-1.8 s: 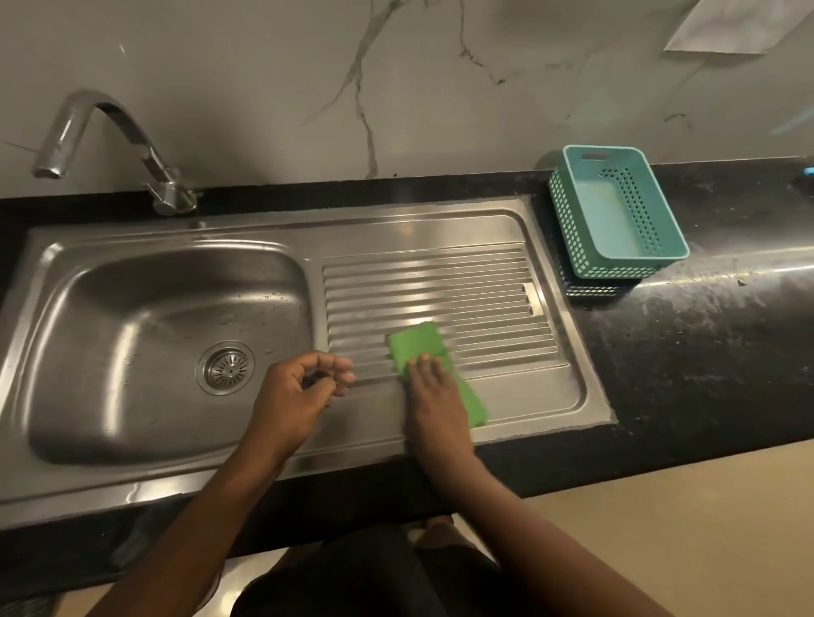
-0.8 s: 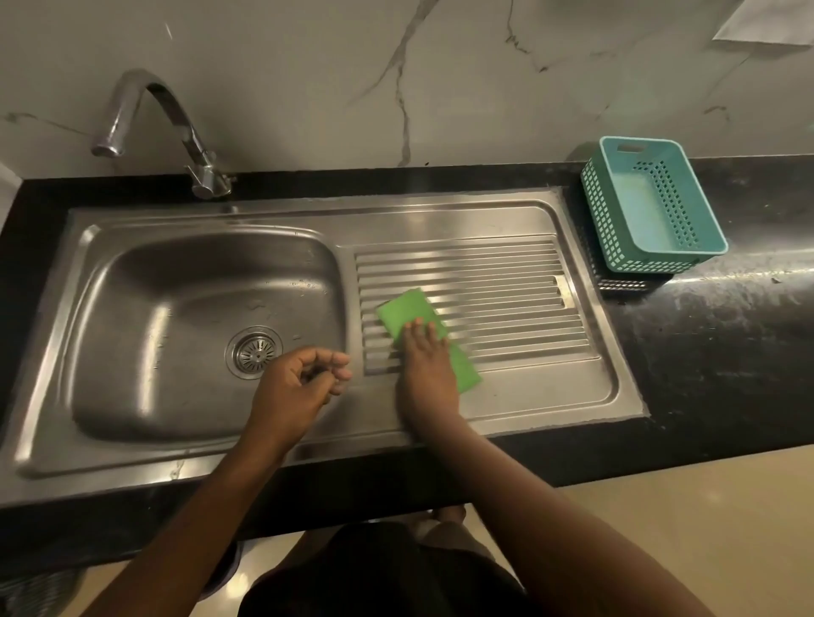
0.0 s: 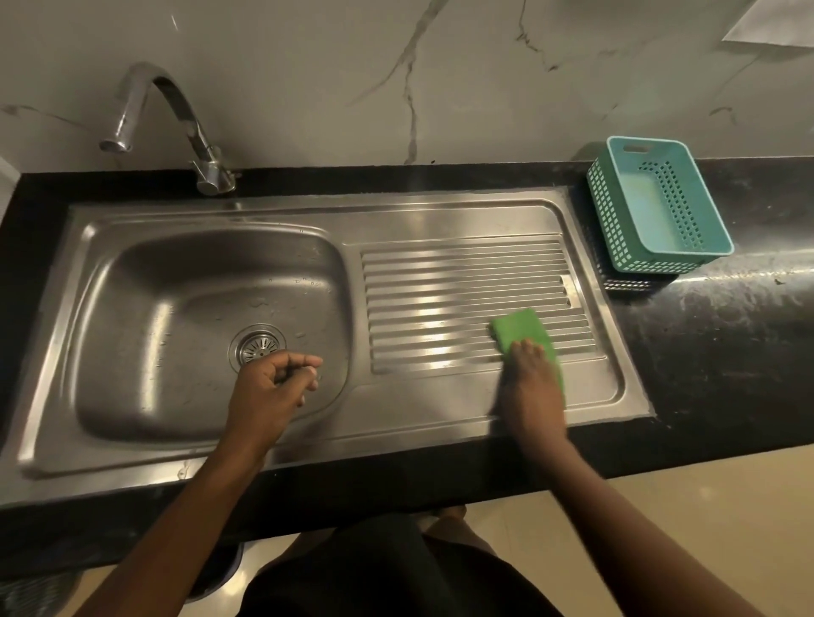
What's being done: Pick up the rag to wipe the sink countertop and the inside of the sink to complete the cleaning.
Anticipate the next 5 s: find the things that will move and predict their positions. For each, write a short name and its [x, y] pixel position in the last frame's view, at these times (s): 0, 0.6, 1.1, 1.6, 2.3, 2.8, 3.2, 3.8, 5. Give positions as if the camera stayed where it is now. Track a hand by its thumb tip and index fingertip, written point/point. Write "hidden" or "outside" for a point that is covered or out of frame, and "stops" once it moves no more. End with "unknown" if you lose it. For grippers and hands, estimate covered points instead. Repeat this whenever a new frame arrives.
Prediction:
green cleaning rag: [530, 346] [417, 377] [515, 380] [476, 397] [485, 405] [626, 369] [601, 311] [466, 325] [562, 274]
left hand: [307, 372]/[318, 362] [325, 362]/[338, 355] [352, 365]/[366, 359] [382, 354]/[397, 351] [426, 358]/[440, 353] [468, 362]/[484, 357] [456, 375]/[471, 369] [433, 385]/[448, 378] [460, 412]/[476, 401]
right hand: [513, 378]/[519, 344] [424, 409]/[405, 372] [498, 410]/[490, 370] [478, 434]/[457, 400] [483, 443]/[459, 419] [627, 402]/[610, 375] [608, 335]/[591, 317] [464, 369]/[453, 349] [574, 283]/[562, 266]

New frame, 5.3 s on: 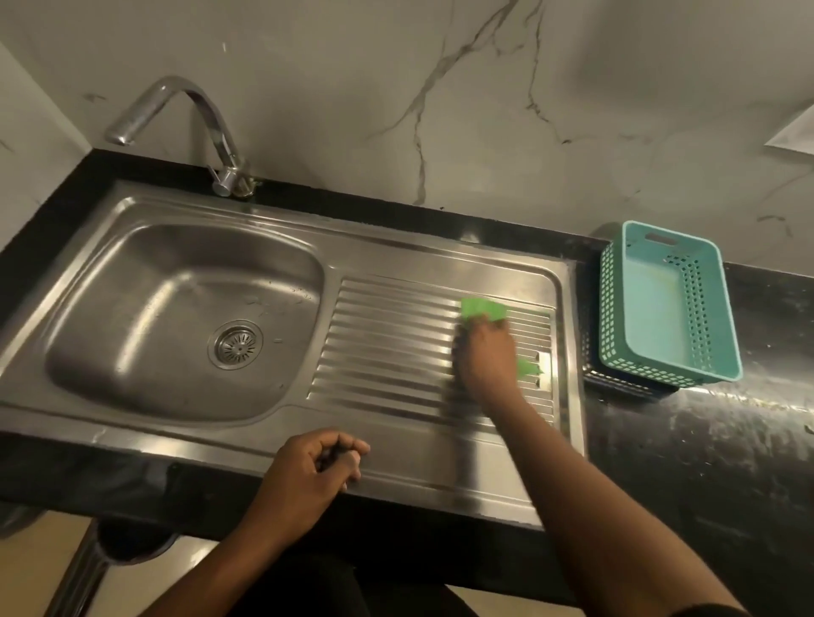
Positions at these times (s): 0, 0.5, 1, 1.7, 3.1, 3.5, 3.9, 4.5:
green cleaning rag: [493, 331] [506, 331] [365, 324] [373, 354] [513, 270] [542, 281] [366, 242] [332, 323]
left hand: [352, 455]/[369, 450] [337, 444]/[352, 436] [293, 432]/[306, 424] [273, 413]/[282, 412] [341, 430]/[348, 441] [317, 437]/[327, 444] [289, 441]/[300, 445] [248, 450]/[259, 461]
right hand: [471, 341]/[469, 335] [496, 360]/[483, 322] [328, 335]/[338, 308] [320, 371]/[350, 339] [511, 286]/[515, 271] [542, 282]/[545, 267] [360, 258]/[355, 245] [314, 352]/[308, 334]

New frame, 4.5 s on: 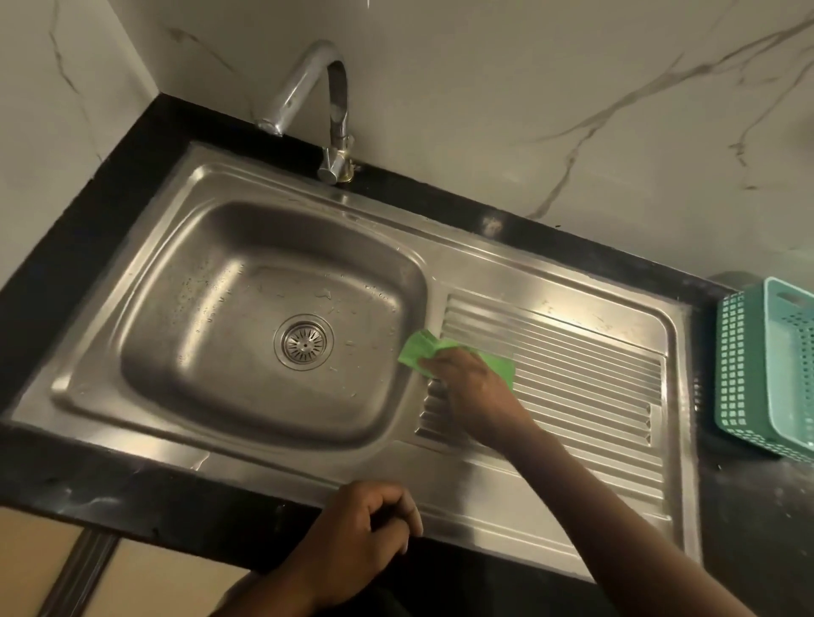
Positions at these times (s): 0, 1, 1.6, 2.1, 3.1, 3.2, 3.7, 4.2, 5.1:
green cleaning rag: [453, 356] [383, 453] [493, 519] [250, 447] [309, 460] [265, 452] [220, 443] [273, 460] [102, 276]
left hand: [403, 521]/[416, 536] outside outside outside outside outside [114, 610]/outside [91, 588]/[95, 603] [30, 558]/[27, 567]
right hand: [434, 388]/[421, 362] [392, 470]/[370, 448] [495, 536]/[467, 523] [251, 463]/[219, 441] [260, 485]/[266, 456] [219, 475]/[224, 447] [196, 463]/[200, 438] [267, 486]/[266, 460] [98, 267]/[99, 260]

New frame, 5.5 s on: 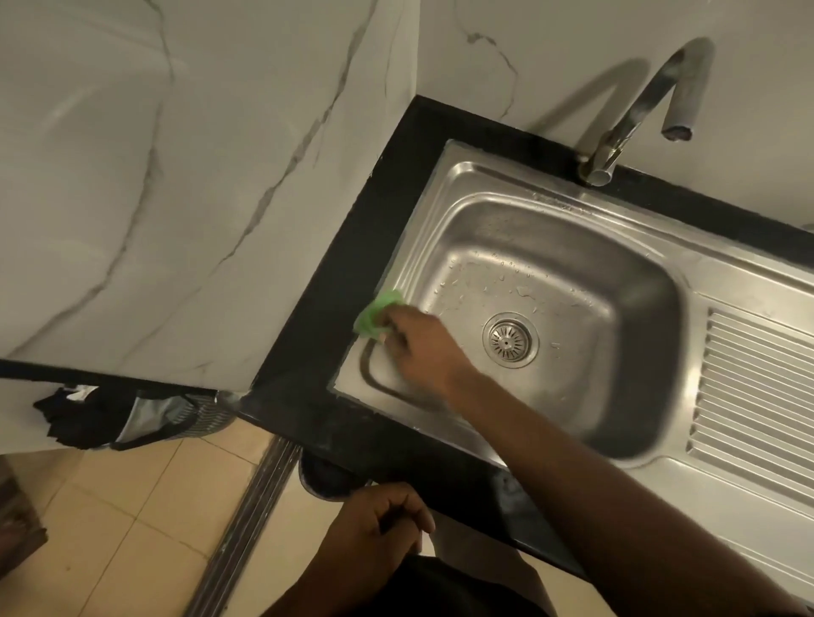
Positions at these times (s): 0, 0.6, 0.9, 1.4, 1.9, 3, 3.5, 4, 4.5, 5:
green cleaning rag: [380, 318] [444, 206] [438, 201] [424, 224] [471, 154] [529, 195] [653, 267] [718, 273] [630, 212] [476, 165]
left hand: [405, 523]/[427, 532] [430, 480]/[447, 487] [434, 456]/[453, 464] [459, 421]/[473, 426] [437, 376]/[459, 376] [430, 365]/[457, 363] [454, 357]/[484, 362] [467, 361]/[489, 366] [456, 369]/[483, 369] [441, 365]/[469, 363]
right hand: [388, 332]/[378, 324] [449, 205]/[440, 208] [442, 208]/[436, 196] [433, 244]/[420, 235] [468, 163]/[463, 150] [527, 220]/[517, 183] [663, 266]/[674, 251] [697, 272]/[728, 254] [592, 237]/[619, 192] [463, 199]/[464, 152]

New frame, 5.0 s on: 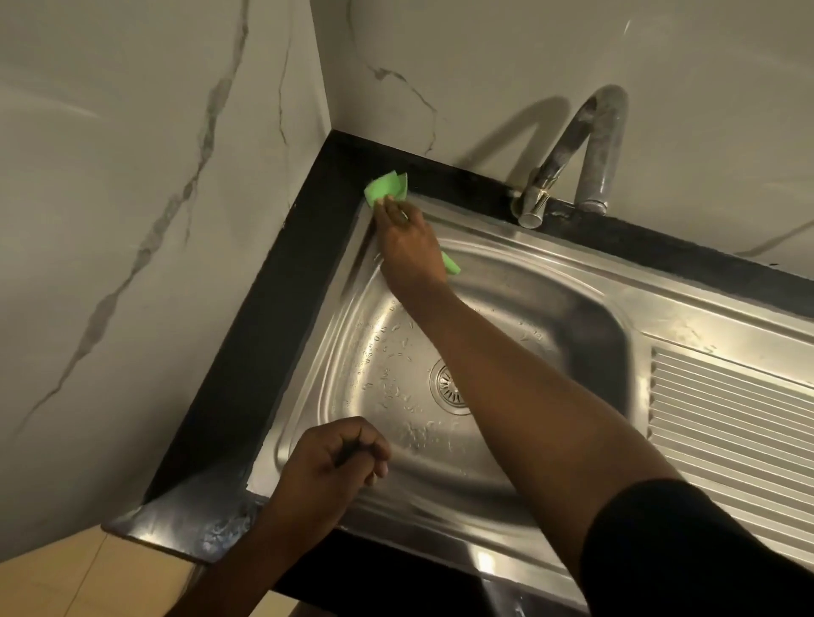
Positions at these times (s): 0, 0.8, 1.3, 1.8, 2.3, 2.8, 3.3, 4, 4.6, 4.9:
green cleaning rag: [399, 210] [611, 298] [434, 264] [625, 335] [617, 306] [584, 261] [485, 237] [508, 255] [352, 312] [312, 410]
left hand: [364, 458]/[390, 464] [373, 485]/[398, 499] [382, 503]/[412, 518] [411, 511]/[440, 530] [424, 492]/[447, 503] [399, 462]/[425, 470] [409, 472]/[434, 478] [368, 471]/[392, 477] [332, 475]/[357, 485] [338, 479]/[367, 493]
right hand: [390, 247]/[385, 196] [587, 330]/[593, 285] [453, 280]/[433, 245] [647, 314]/[618, 313] [622, 311]/[642, 276] [555, 262]/[577, 255] [491, 276]/[469, 250] [507, 265]/[507, 251] [356, 304]/[344, 292] [322, 455]/[317, 453]

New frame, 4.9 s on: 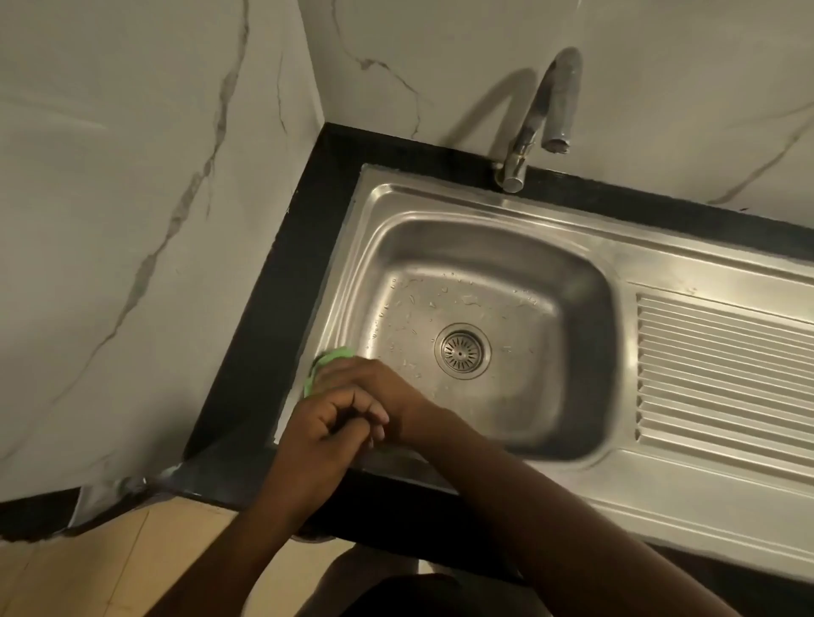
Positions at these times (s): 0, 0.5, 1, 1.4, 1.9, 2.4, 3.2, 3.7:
green cleaning rag: [328, 365] [469, 454] [713, 563] outside outside outside outside outside
left hand: [357, 416]/[383, 419] [435, 455]/[466, 468] [628, 560]/[657, 548] outside outside outside outside outside
right hand: [340, 405]/[335, 403] [491, 479]/[465, 458] [730, 550]/[709, 526] outside outside outside outside outside

